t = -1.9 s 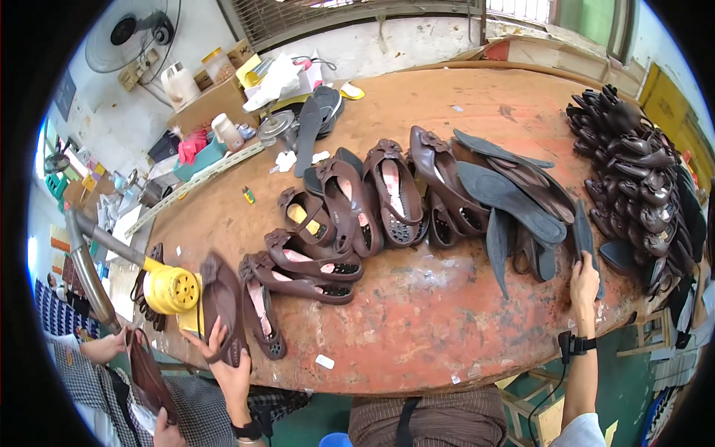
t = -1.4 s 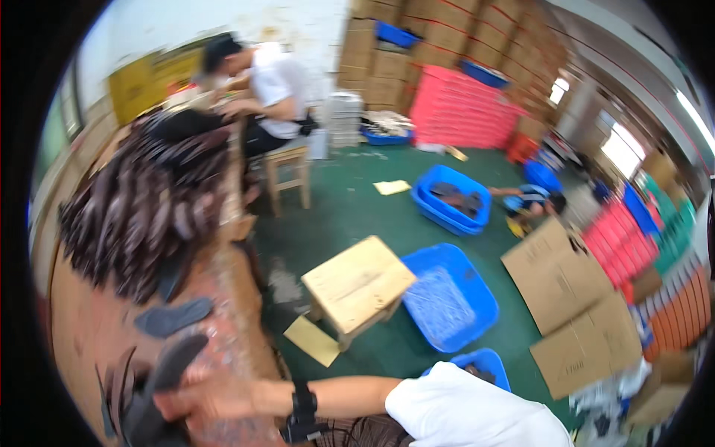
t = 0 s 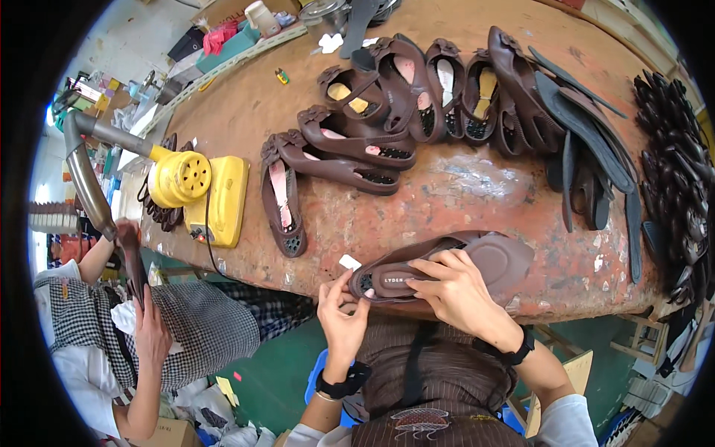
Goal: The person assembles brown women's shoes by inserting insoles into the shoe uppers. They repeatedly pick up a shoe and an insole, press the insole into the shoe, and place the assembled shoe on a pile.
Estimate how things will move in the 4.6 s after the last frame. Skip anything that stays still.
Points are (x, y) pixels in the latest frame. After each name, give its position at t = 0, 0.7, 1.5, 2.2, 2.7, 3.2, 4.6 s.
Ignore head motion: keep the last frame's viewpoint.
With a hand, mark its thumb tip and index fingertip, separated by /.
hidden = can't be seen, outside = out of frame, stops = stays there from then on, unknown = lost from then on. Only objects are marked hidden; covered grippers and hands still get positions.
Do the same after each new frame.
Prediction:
brown slingback shoe: (425, 259) (436, 276) (441, 241) (447, 239) (438, 235) (424, 220) (274, 247)
brown insole with gray underside: (449, 272) (432, 269) (445, 255) (442, 252) (443, 245) (440, 234) hidden
brown insole with gray underside: (587, 132) (587, 132) (587, 132) (587, 132) (587, 132) (587, 132) (604, 297)
left hand: (368, 292)/(352, 272) (364, 277)/(359, 279) (441, 329)/(432, 326) (452, 327)/(453, 295) (446, 318)/(451, 303) (441, 309)/(443, 280) (265, 264)/(258, 258)
right hand: (423, 295)/(414, 282) (399, 309)/(380, 294) (446, 240)/(448, 213) (449, 240)/(451, 202) (433, 239)/(443, 202) (421, 207)/(427, 190) (636, 304)/(630, 287)

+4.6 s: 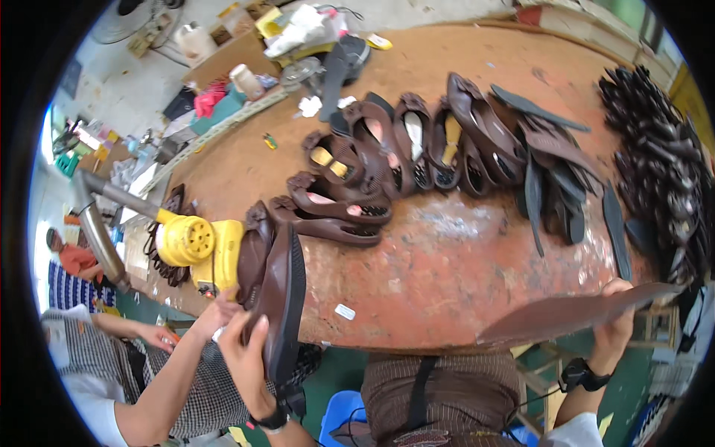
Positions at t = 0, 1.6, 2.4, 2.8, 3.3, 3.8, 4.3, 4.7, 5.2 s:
brown slingback shoe: (255, 248) (407, 317) (434, 279) (443, 265) (452, 292) (460, 275) (465, 280) (457, 273) (372, 274)
brown insole with gray underside: (579, 312) (425, 317) hidden hidden (458, 292) (460, 289) (465, 293) (459, 286) (365, 285)
left hand: (273, 317)/(266, 313) (381, 331)/(366, 315) (425, 304)/(422, 291) (412, 312)/(409, 309) (444, 370)/(445, 342) (460, 370)/(460, 341) (463, 368)/(464, 333) (453, 367)/(457, 333) (357, 353)/(329, 311)
right hand: (620, 308)/(612, 294) (409, 334)/(396, 321) (516, 325)/(523, 311) unknown

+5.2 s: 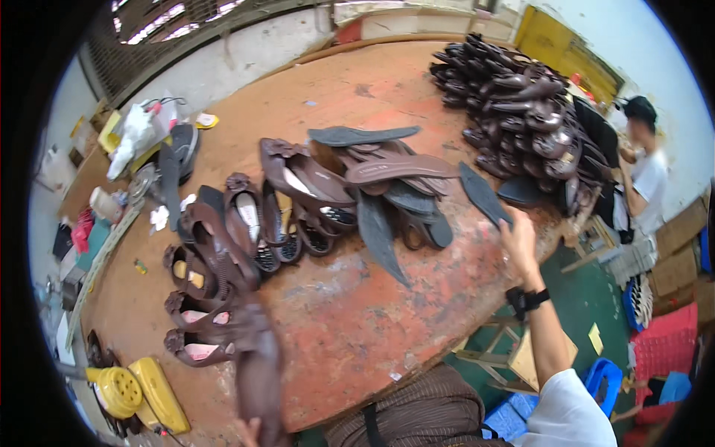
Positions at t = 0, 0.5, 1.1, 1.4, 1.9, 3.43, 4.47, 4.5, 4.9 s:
brown slingback shoe: (259, 374) (180, 405) hidden hidden hidden hidden hidden hidden hidden
brown slingback shoe: (221, 246) (221, 246) (331, 367) (338, 383) (333, 386) (341, 344) stops
brown insole with gray underside: (484, 196) (479, 207) (516, 336) (423, 340) (342, 381) (347, 363) (358, 362) (357, 361) (346, 354)
left hand: (292, 442)/(244, 420) (206, 330)/(201, 335) (317, 404)/(317, 400) (288, 429)/(275, 417) (306, 414)/(285, 407) (406, 411)/(383, 387) (388, 408)/(384, 387) (387, 408)/(383, 386) (383, 408)/(379, 381)
right hand: (499, 225)/(502, 213) (474, 241)/(491, 224) (529, 314)/(519, 312) (432, 341)/(395, 322) (329, 410)/(310, 405) (353, 370)/(338, 359) (375, 378)/(338, 361) (373, 374)/(336, 357) (353, 350)/(335, 322)

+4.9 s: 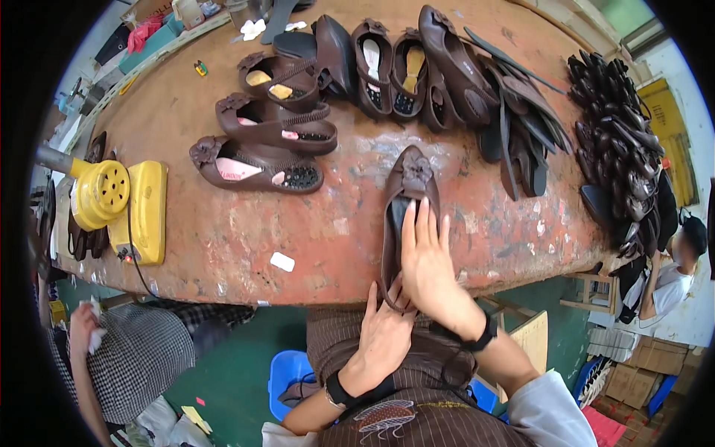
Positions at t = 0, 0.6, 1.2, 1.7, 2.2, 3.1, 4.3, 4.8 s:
brown slingback shoe: (409, 223) (406, 223) (220, 170) (172, 216) hidden hidden hidden hidden
brown slingback shoe: (277, 124) (277, 124) (277, 124) (277, 124) (282, 192) (382, 273) (403, 225) (405, 215)
brown insole with gray underside: (407, 240) (406, 239) (218, 188) (173, 227) hidden hidden hidden hidden
brown insole with gray underside: (507, 151) (507, 151) (503, 146) (539, 210) (536, 260) (399, 274) (416, 260) (403, 235)
left hand: (404, 319)/(417, 287) (403, 319)/(411, 288) (253, 290)/(211, 226) (269, 148)/(241, 148) (245, 227)/(264, 201) (334, 301)/(310, 279) (425, 332)/(415, 317) (422, 333)/(420, 293)
right hand: (412, 241)/(415, 201) (398, 217)/(402, 192) (495, 126)/(509, 124) (547, 230)/(538, 198) (538, 259)/(537, 225) (374, 298)/(357, 284) (432, 269)/(440, 253) (410, 234)/(403, 199)

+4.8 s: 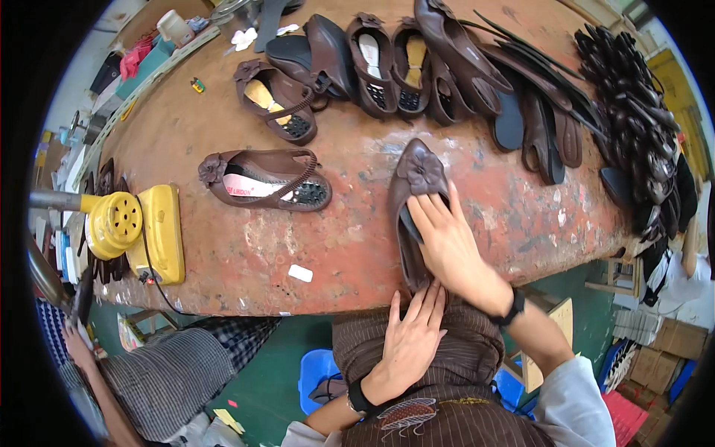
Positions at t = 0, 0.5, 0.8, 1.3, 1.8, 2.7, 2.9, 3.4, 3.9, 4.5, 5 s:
brown slingback shoe: (420, 215) (419, 209) (420, 207) (413, 211) (174, 215) (192, 240) stops
brown slingback shoe: (460, 54) (460, 54) (460, 54) (460, 54) (460, 54) (465, 120) (426, 276) (397, 278) (401, 279) (426, 235) (419, 220)
brown insole with gray underside: (420, 235) (421, 227) (423, 225) (414, 225) (174, 225) (190, 251) stops
brown insole with gray underside: (531, 78) (531, 78) (531, 78) (531, 78) (518, 82) (599, 260) (562, 245) (418, 276) (419, 276) (433, 231) (417, 242)
left hand: (443, 332)/(440, 293) (439, 318)/(438, 284) (438, 320)/(438, 284) (446, 302)/(436, 256) (214, 284)/(185, 242) (409, 137)/(418, 109) (351, 254)/(363, 235) (354, 299)/(323, 278) (337, 282)/(331, 279) (393, 304)/(381, 315) (438, 338)/(431, 298)
right hand: (426, 235)/(416, 199) (423, 219)/(422, 179) (421, 227)/(415, 185) (426, 231)/(416, 212) (520, 90)/(526, 85) (610, 256)/(602, 245) (575, 236)/(554, 218) (387, 301)/(373, 286) (383, 305)/(357, 295) (444, 193)/(453, 173) (426, 250)/(414, 224)

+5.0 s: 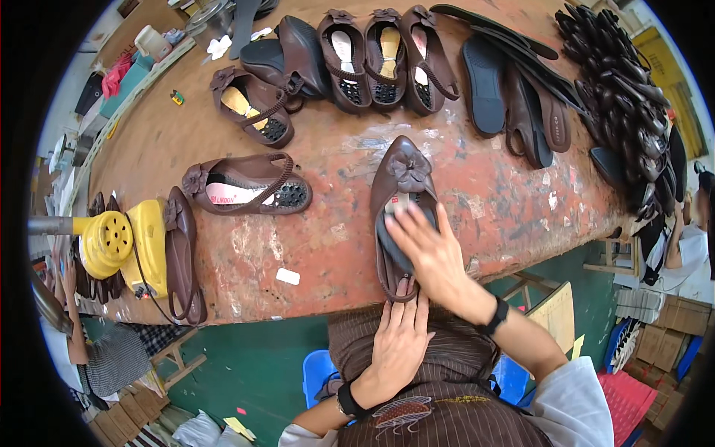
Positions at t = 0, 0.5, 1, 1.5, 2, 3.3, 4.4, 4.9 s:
brown slingback shoe: (402, 215) (406, 216) (400, 210) (401, 214) (141, 224) (161, 246) stops
brown slingback shoe: (426, 60) (426, 60) (426, 60) (426, 60) (426, 60) (374, 268) (378, 249) (393, 215)
brown insole with gray underside: (402, 237) (408, 233) (403, 226) (400, 228) (141, 234) (163, 255) stops
brown insole with gray underside: hidden hidden hidden (547, 62) (532, 88) (419, 267) (381, 246) (402, 260)
left hand: (433, 333)/(422, 292) (432, 324)/(422, 294) (427, 323)/(420, 287) (422, 297)/(403, 250) (167, 291)/(151, 277) (313, 296)/(292, 284) (324, 291)/(324, 301) (432, 327)/(422, 294)
right hand: (412, 244)/(397, 219) (414, 229)/(410, 186) (395, 215)/(398, 190) (469, 168)/(453, 158) (554, 109)/(539, 81) (398, 299)/(380, 283) (405, 241)/(393, 215) (412, 268)/(401, 245)

